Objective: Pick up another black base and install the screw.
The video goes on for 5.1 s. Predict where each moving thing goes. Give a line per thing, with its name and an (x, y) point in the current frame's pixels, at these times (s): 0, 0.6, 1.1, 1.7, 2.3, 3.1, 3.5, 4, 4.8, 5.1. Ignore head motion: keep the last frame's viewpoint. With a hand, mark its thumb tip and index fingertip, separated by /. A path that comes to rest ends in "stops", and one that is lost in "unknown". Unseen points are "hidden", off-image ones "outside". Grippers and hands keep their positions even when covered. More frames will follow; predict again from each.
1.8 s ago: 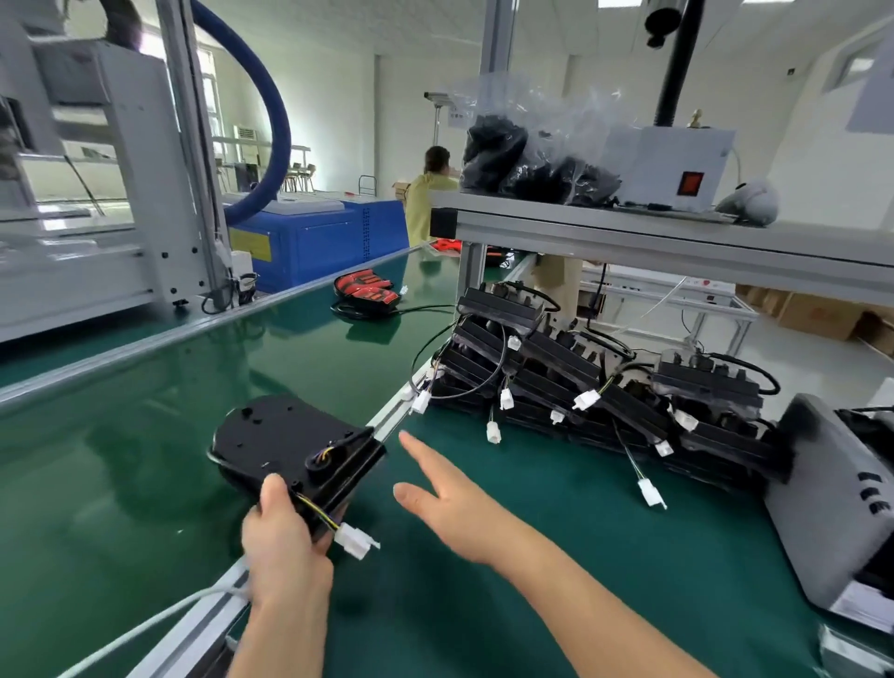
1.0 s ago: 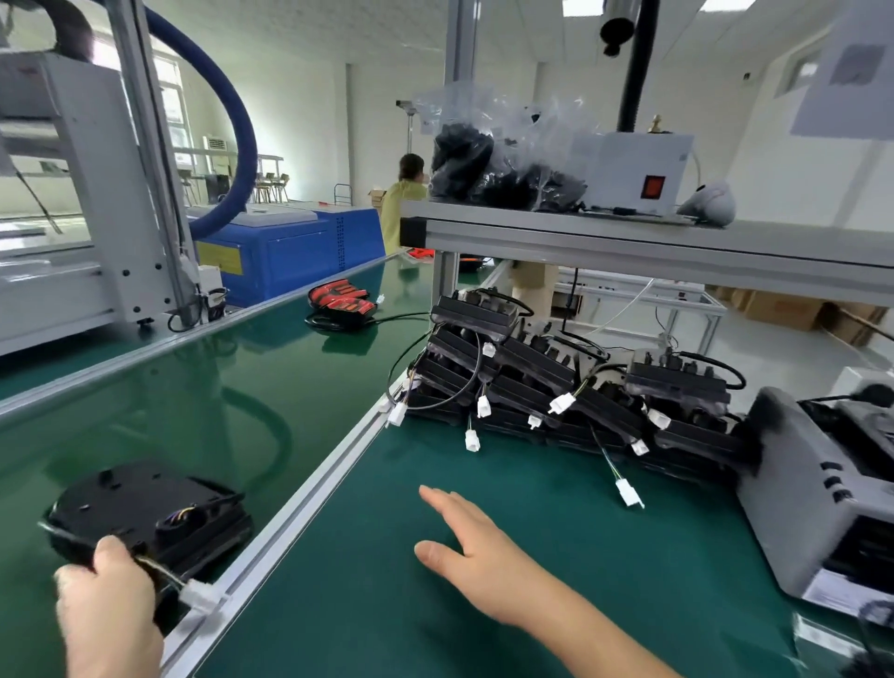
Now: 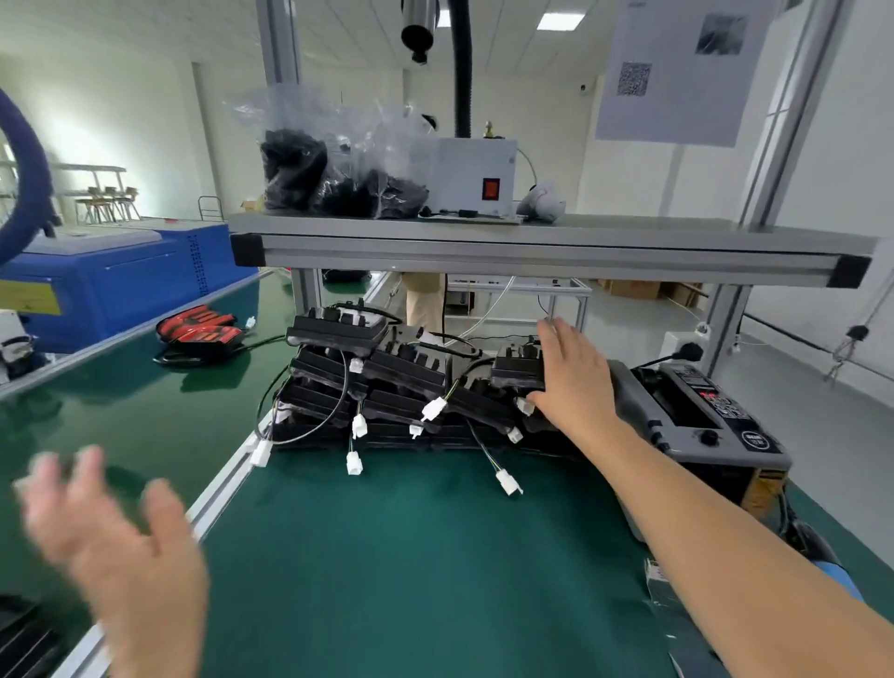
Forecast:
black plastic base with cable: (530, 368) (523, 365) (483, 457) (462, 622) (469, 643) (480, 628) (477, 629) (476, 645) (469, 641) (467, 642)
small black screw with cable clip: hidden hidden hidden hidden hidden hidden hidden (655, 604) (502, 677) outside

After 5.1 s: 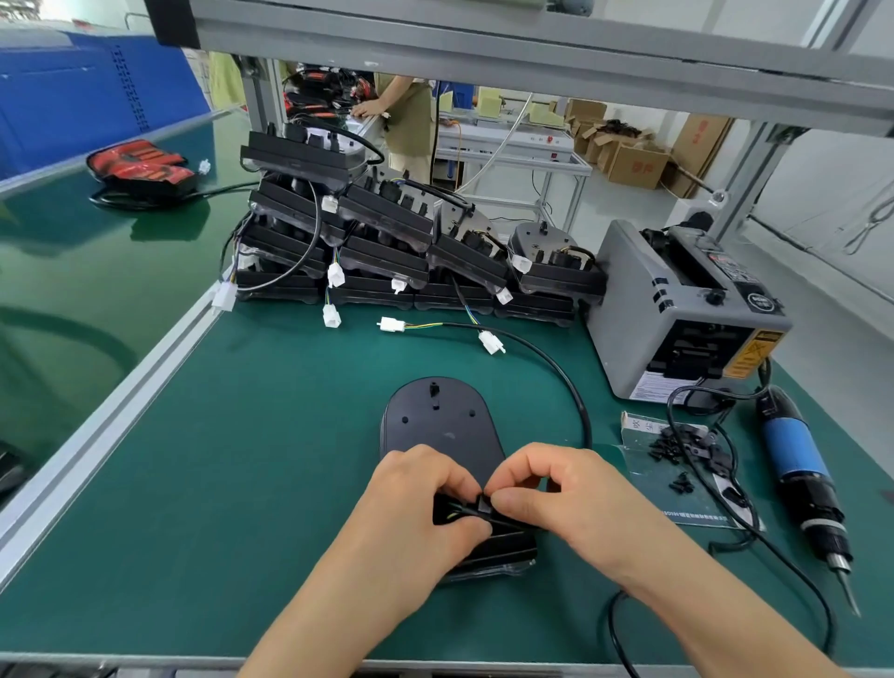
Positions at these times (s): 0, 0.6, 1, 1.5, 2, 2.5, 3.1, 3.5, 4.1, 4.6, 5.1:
left hand: (490, 515)/(485, 499) (487, 502)/(489, 501) (488, 512)/(497, 504) (457, 524)/(469, 506) (454, 527)/(466, 516) (461, 537)/(465, 511) (476, 535)/(480, 523) (453, 539)/(470, 535) (460, 531)/(472, 530) (461, 533)/(474, 531) (459, 548)/(474, 538)
right hand: (486, 495)/(486, 497) (482, 497)/(487, 501) (476, 497)/(487, 502) (474, 500)/(488, 503) (465, 501)/(483, 498) (470, 497)/(492, 496) (469, 503)/(479, 492) (471, 502)/(479, 494) (457, 481)/(478, 491) (602, 386)/(618, 401) (743, 443)/(791, 447)

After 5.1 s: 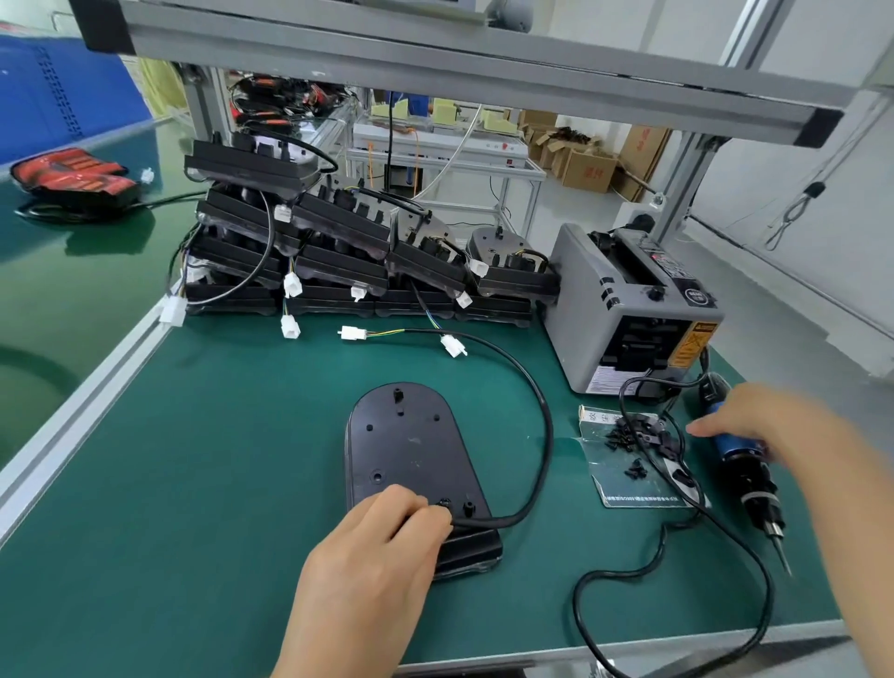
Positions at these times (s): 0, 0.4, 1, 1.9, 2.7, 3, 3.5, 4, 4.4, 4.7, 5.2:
blue and black electric screwdriver: (742, 456) (753, 437) (675, 349) (471, 322) (457, 330) (452, 330) (472, 319) (682, 335) (733, 430) (707, 447) (708, 452)
left hand: (428, 549)/(440, 538) (432, 538)/(443, 541) (425, 553)/(438, 544) (426, 542)/(441, 533) (426, 539)/(440, 533) (423, 539)/(439, 532) (421, 550)/(439, 542) (428, 541)/(440, 536) (428, 535)/(442, 535) (433, 532)/(445, 529) (438, 525)/(447, 532)
right hand: (689, 427)/(730, 428) (710, 440)/(736, 439) (686, 283)/(658, 297) (480, 276)/(483, 283) (457, 284)/(462, 282) (448, 294)/(451, 290) (456, 283)/(461, 289) (676, 278)/(668, 294) (705, 387)/(723, 412) (679, 403)/(717, 429) (701, 409)/(737, 421)

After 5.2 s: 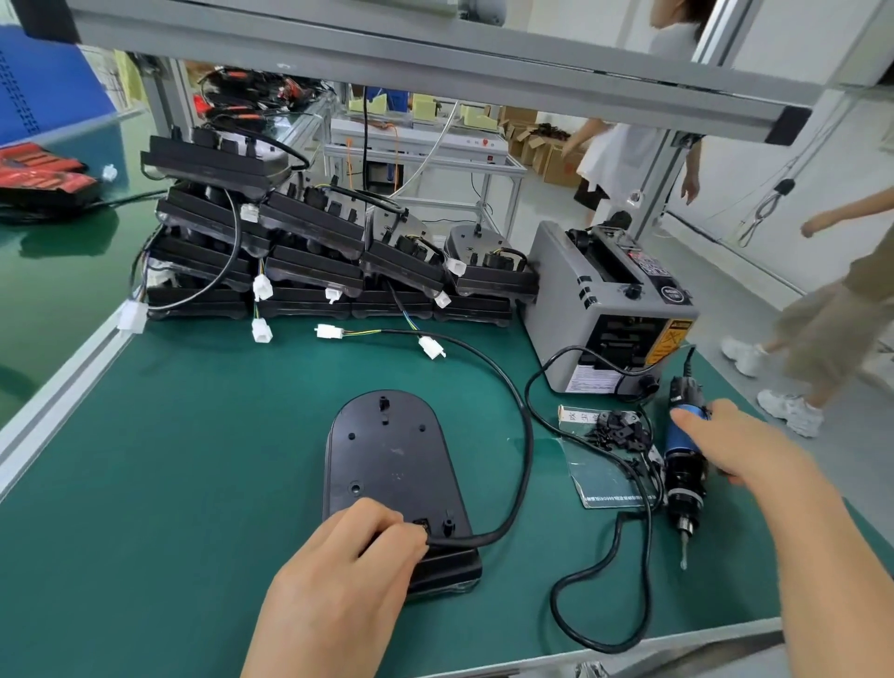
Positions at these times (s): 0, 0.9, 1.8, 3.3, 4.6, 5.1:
black plastic base with cable: (395, 485) (395, 496) (395, 497) (390, 509) stops
small piece of clear tape: hidden hidden (625, 346) (359, 487) stops
left hand: (411, 538)/(421, 545) (414, 558)/(422, 553) (413, 552)/(421, 559) (342, 504)/(339, 442) (287, 538)/(341, 503) (285, 542)/(347, 482)
right hand: (677, 406)/(713, 416) (623, 341)/(624, 355) (631, 342)/(632, 352) (351, 476)/(370, 487) (371, 453)/(365, 465) (420, 475)/(374, 461)

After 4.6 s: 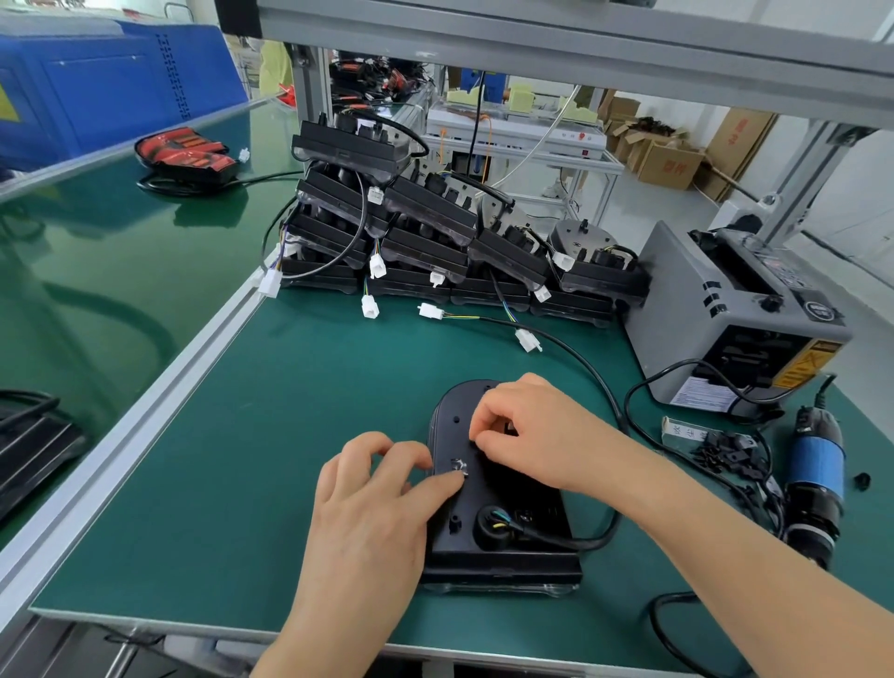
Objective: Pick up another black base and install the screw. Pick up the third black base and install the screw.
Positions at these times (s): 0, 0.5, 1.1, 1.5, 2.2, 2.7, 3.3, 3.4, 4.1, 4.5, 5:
black plastic base with cable: (496, 489) (494, 486) (495, 485) (492, 482) (492, 485) (491, 484) (495, 480) (494, 482) (509, 445) (255, 306) (65, 322)
left hand: (404, 497)/(449, 476) (397, 502)/(453, 457) (400, 481)/(452, 439) (443, 417)/(433, 433) (417, 313)/(422, 290) (458, 318)/(454, 330) (438, 450)/(421, 505) (462, 465)/(469, 492) (474, 476)/(445, 443) (232, 336)/(189, 320) (69, 313)/outside
right hand: (477, 433)/(471, 443) (524, 462)/(479, 441) (560, 461)/(538, 438) (572, 483)/(594, 438) (536, 475)/(566, 421) (537, 477)/(566, 435) (542, 471)/(555, 439) (538, 473)/(537, 453) (559, 378)/(530, 404) (466, 404)/(440, 397) (445, 457)/(436, 440)

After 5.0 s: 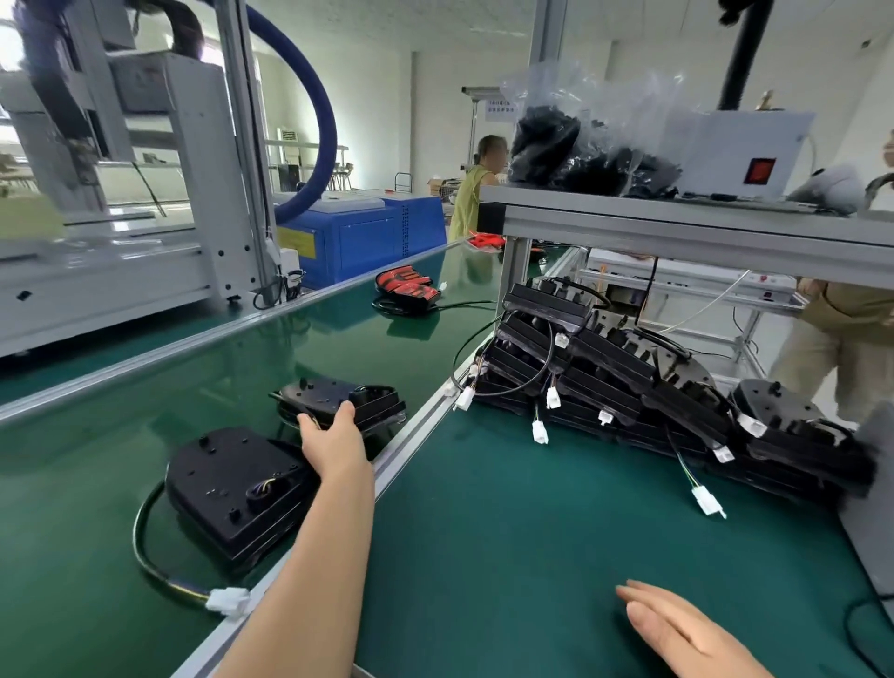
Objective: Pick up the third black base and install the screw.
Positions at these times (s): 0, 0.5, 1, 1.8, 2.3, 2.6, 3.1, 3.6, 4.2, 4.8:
black plastic base with cable: (545, 305) (545, 305) (545, 305) (549, 304) (570, 280) (590, 335) (688, 557) (703, 644) (717, 650) (710, 652)
left hand: (347, 401)/(300, 414) (338, 426)/(315, 440) (445, 380)/(403, 354) (525, 316)/(577, 267) (545, 304)/(581, 251) (560, 382)/(597, 321) (631, 642)/(719, 568) outside/(723, 622) outside outside
right hand: (616, 607)/(608, 585) (619, 613)/(610, 582) (655, 616)/(627, 573) unknown

